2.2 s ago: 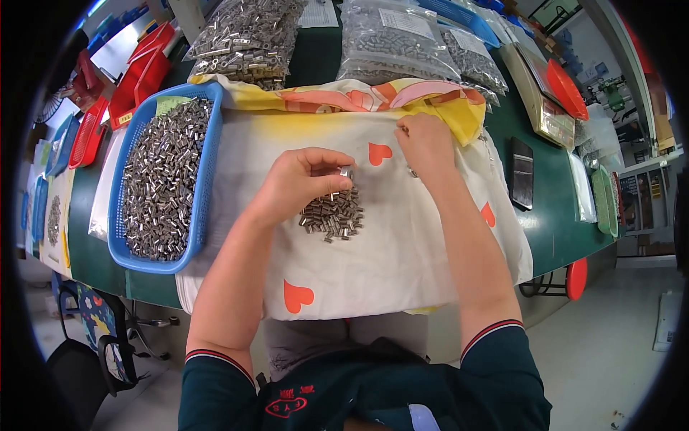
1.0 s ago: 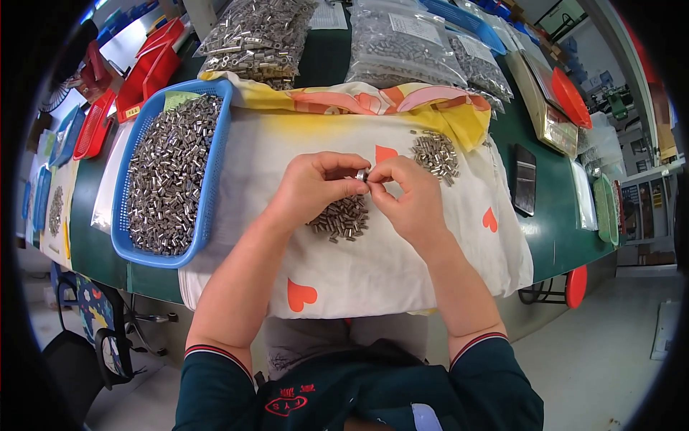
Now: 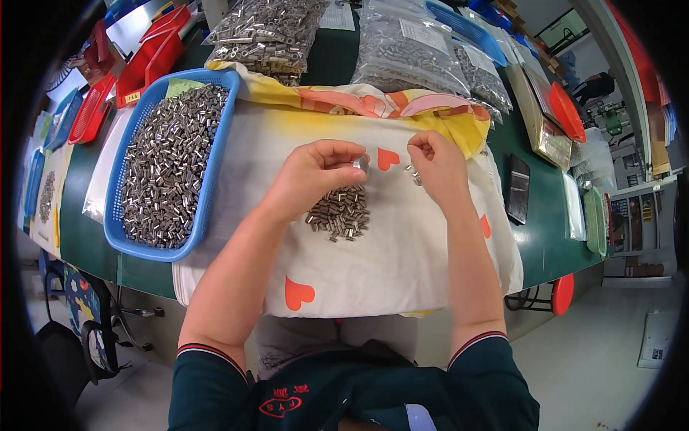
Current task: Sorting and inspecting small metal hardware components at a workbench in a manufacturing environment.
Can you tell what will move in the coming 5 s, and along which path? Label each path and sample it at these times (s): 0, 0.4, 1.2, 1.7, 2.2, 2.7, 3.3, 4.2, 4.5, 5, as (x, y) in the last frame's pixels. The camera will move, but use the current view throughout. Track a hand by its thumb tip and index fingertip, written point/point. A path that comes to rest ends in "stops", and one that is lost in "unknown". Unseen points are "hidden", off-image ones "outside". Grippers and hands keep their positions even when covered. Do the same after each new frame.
round metal ring gauge: (360, 164) (365, 174) (361, 171) (366, 175) (368, 175) (365, 181) (353, 171) (368, 169) (366, 176) (366, 175)
small metal sleeve: hidden hidden (405, 165) (374, 179) (373, 180) (370, 184) hidden hidden hidden hidden
left hand: (357, 171)/(361, 152) (364, 184)/(367, 166) (361, 180)/(363, 165) (365, 184)/(369, 165) (368, 184)/(369, 167) (363, 191)/(365, 173) (352, 179)/(356, 164) (363, 178)/(367, 159) (362, 185)/(366, 167) (363, 182)/(367, 166)
right hand: (408, 152)/(408, 149) (379, 184)/(377, 177) (415, 165)/(413, 161) (383, 185)/(384, 180) (382, 185)/(383, 179) (375, 188)/(375, 178) (418, 179)/(415, 178) (382, 181)/(379, 174) (379, 185)/(377, 178) (381, 186)/(381, 179)

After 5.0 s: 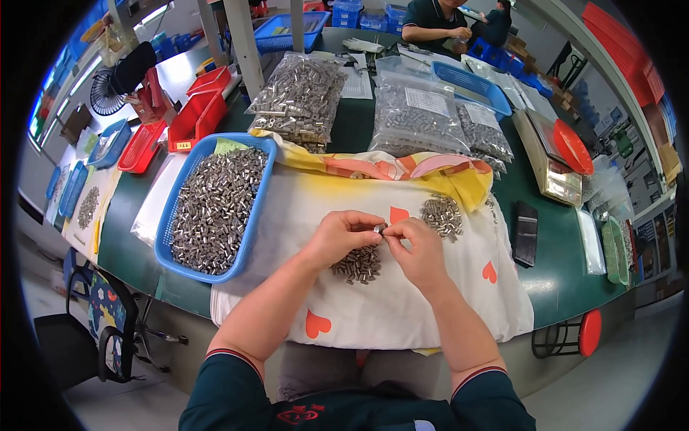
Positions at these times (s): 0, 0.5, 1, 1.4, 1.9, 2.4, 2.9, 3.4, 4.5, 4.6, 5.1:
round metal ring gauge: (380, 230) (378, 230) (378, 229) (379, 232) (376, 232) (379, 234) (381, 233) (379, 231) hidden hidden (411, 270)
left hand: (377, 236)/(382, 222) (378, 238)/(380, 223) (377, 236)/(382, 222) (379, 239)/(381, 224) (375, 240)/(377, 226) (376, 242)/(381, 228) (379, 241)/(383, 226) (378, 238)/(380, 224) (405, 281)/(407, 269) (405, 287)/(409, 273) (438, 387)/(443, 377)
right hand: (392, 238)/(392, 233) (391, 238)/(391, 232) (392, 238)/(393, 231) (390, 239)/(391, 234) (413, 224)/(414, 218) (425, 227)/(424, 225) (395, 242)/(394, 237) (391, 239)/(391, 233) (450, 223)/(451, 215) (476, 254)/(478, 246) (500, 333)/(501, 323)

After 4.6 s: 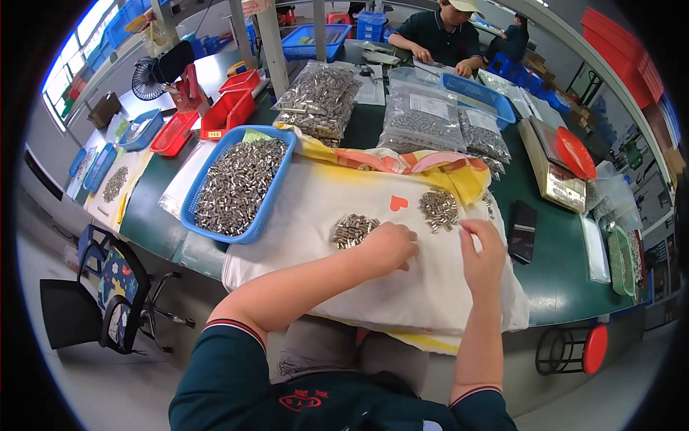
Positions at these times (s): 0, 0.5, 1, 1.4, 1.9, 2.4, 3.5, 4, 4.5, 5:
round metal ring gauge: hidden (411, 247) (411, 247) (411, 247) (411, 247) (411, 247) hidden hidden (390, 214) (381, 203)
white cloth with red hearts: (369, 236) (369, 236) (389, 242) (389, 232) (392, 236) (378, 230) (383, 242) stops
left hand: (406, 267)/(411, 255) (432, 376)/(438, 368) (494, 352)/(503, 340) (515, 267)/(516, 256) (512, 295)/(510, 283) (516, 276)/(515, 266) (408, 259)/(417, 251) (402, 253)/(407, 252) (390, 221)/(395, 209) (380, 212)/(383, 196)
right hand: (471, 236)/(472, 228) (500, 330)/(502, 322) (507, 330)/(508, 317) (508, 306)/(516, 273) (524, 287)/(524, 263) (511, 288)/(518, 266) (558, 316)/(565, 307) (441, 240)/(439, 237) (443, 237)/(442, 237) (396, 213)/(395, 207)

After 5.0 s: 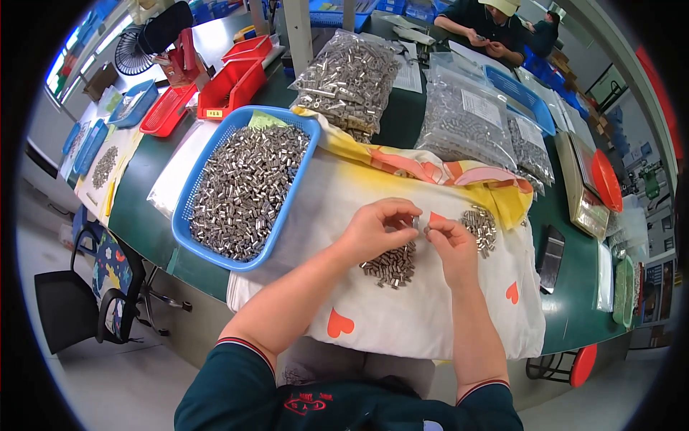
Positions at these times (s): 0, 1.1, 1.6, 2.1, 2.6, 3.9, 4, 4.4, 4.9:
round metal ring gauge: (416, 223) (420, 236) (412, 241) (415, 236) (417, 233) (416, 232) (416, 233) (415, 227) (416, 234)
small metal sleeve: hidden hidden hidden hidden hidden hidden hidden (441, 223) (420, 237)
left hand: (412, 233)/(417, 214) (415, 245)/(421, 228) (406, 250)/(415, 235) (410, 246)/(418, 230) (412, 240)/(419, 226) stops
right hand: (429, 235)/(429, 228) (429, 244)/(432, 238) (471, 214)/(473, 211) (478, 204)/(478, 200) (427, 243)/(428, 236) (470, 223)/(469, 221) (474, 223)/(473, 220) (449, 229)/(449, 223) (428, 244)/(430, 239)

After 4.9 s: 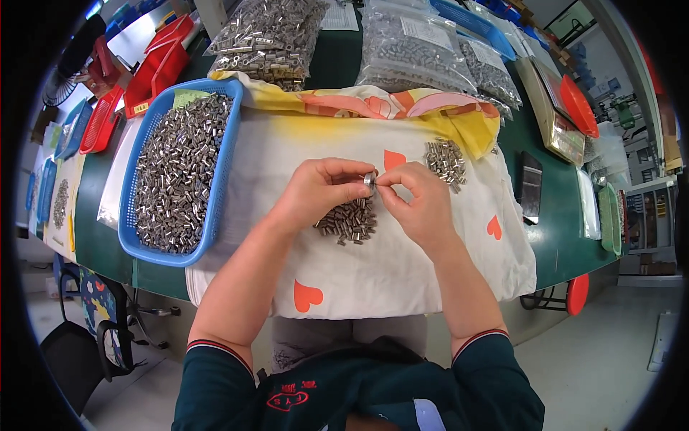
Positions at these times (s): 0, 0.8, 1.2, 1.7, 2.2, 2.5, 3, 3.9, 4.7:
small metal sleeve: hidden hidden (410, 163) (378, 183) (376, 190) hidden hidden hidden hidden
right hand: (385, 189)/(387, 183) (430, 167)/(429, 161) (416, 170)/(417, 168) (387, 188)/(387, 182) (379, 195)/(381, 184) (422, 173)/(421, 168) (430, 172)/(427, 167) (383, 197)/(384, 187) (431, 157)/(433, 152)

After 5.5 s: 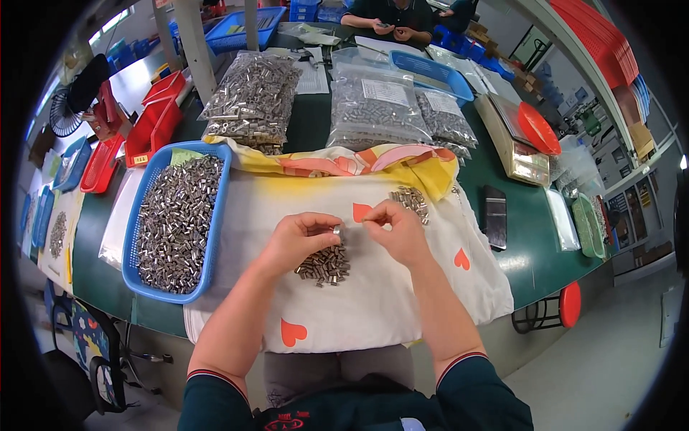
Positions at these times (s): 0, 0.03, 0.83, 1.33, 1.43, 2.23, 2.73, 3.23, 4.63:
small metal sleeve: (364, 221) (355, 225) (339, 235) hidden hidden hidden hidden hidden hidden
right hand: (371, 222)/(372, 218) (365, 229)/(365, 223) (347, 238)/(348, 230) (405, 206)/(401, 202) (403, 207)/(399, 204) (352, 237)/(352, 231) (367, 227)/(367, 220) (394, 217)/(393, 214) (390, 210)/(391, 204)

